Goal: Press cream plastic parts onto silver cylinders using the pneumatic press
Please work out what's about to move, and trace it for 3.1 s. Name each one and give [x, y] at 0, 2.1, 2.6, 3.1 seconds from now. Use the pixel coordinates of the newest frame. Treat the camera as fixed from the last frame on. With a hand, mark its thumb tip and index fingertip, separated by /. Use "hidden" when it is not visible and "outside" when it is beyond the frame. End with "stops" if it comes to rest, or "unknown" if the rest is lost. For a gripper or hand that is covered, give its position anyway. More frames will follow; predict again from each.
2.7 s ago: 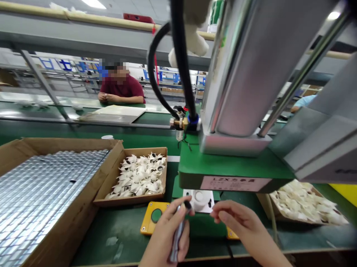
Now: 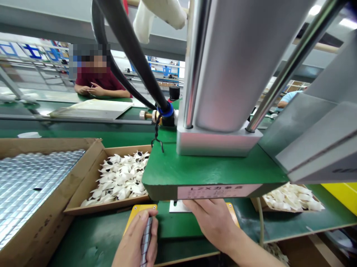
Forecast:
stack of silver cylinders: [146, 240] hidden hidden [177, 211]
right hand: [193, 207]/[181, 199] [220, 222]/[217, 206] [191, 193]/[184, 194] [257, 176]/[257, 175]

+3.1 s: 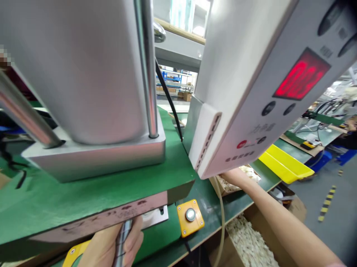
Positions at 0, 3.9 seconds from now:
stack of silver cylinders: [122, 241] [133, 233]
left hand: [135, 207]/[132, 221] [148, 205]/[136, 218]
right hand: [217, 169]/[217, 167] [236, 177]/[235, 179]

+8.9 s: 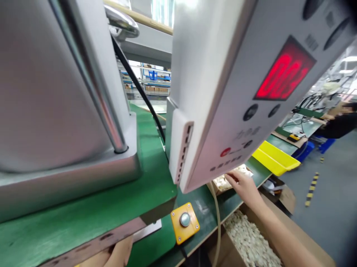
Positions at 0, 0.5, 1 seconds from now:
right hand: [227, 177]/[223, 176] [213, 178]/[212, 180] [212, 178]/[209, 180]

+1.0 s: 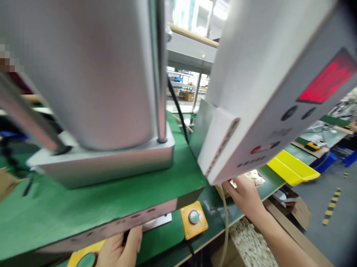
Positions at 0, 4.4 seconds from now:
left hand: [141, 220]/[138, 239] [124, 238]/[119, 254]
right hand: [224, 178]/[220, 179] [214, 189]/[211, 191]

